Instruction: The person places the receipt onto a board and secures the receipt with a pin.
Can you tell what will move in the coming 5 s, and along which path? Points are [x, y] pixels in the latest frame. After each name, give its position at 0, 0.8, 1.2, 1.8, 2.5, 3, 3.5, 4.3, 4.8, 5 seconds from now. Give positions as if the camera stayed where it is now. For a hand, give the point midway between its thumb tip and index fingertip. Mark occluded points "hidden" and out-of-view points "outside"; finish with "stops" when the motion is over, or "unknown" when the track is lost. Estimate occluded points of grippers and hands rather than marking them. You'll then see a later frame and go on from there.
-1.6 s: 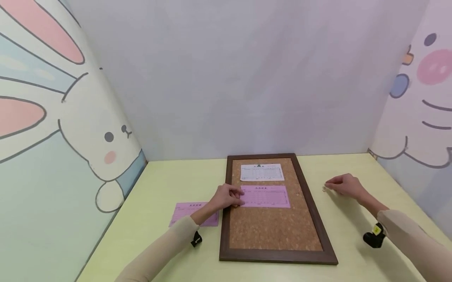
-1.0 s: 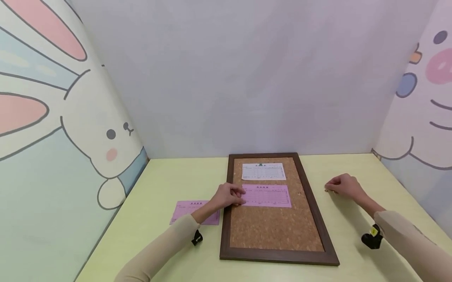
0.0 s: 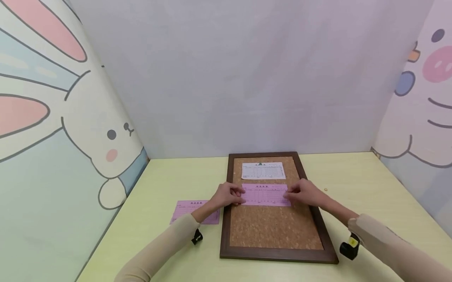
pale green push pin: hidden hidden hidden [277, 190] [277, 191] [273, 185] [262, 183] stops
right hand: [288, 199] [275, 206] [275, 201] [280, 192] [279, 193] [275, 189] [264, 186] stops

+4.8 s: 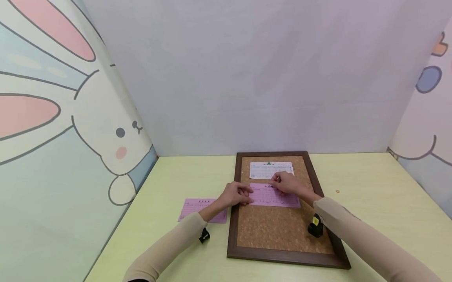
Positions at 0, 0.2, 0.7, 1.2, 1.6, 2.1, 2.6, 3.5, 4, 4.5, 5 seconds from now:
left hand: [254, 200] [254, 200] [254, 200] [251, 201] [233, 199] [207, 204] [185, 211] [184, 214] [180, 212] stops
right hand: [272, 186] [272, 187] [272, 187] [277, 193] [282, 200] [279, 203] [269, 208] [260, 214] [263, 214] [266, 216] [259, 218]

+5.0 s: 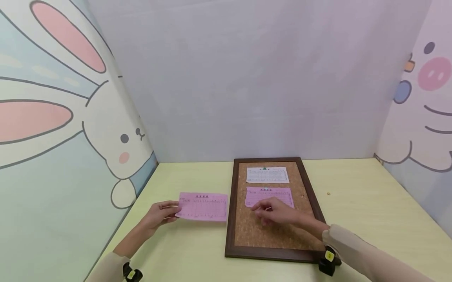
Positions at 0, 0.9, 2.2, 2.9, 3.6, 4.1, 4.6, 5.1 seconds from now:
pink receipt: [203, 207] [237, 204] [268, 223] [268, 226] stops
left hand: [179, 209] [213, 206] [243, 224] [243, 226] [247, 230] stops
right hand: [255, 215] [262, 208] [294, 228] [297, 234] [299, 237] [307, 214] [331, 189] [332, 197]

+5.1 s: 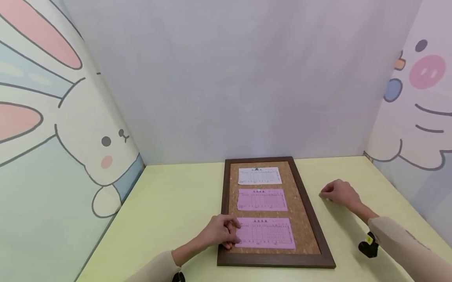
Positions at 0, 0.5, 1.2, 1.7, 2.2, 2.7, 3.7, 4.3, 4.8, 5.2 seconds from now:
orange push pin: [320, 194] [318, 191] [271, 237] [271, 234] [270, 234] [267, 219] [261, 219] stops
right hand: [325, 197] [322, 195] [271, 238] [272, 235] [271, 238] [268, 225] [262, 223] stops

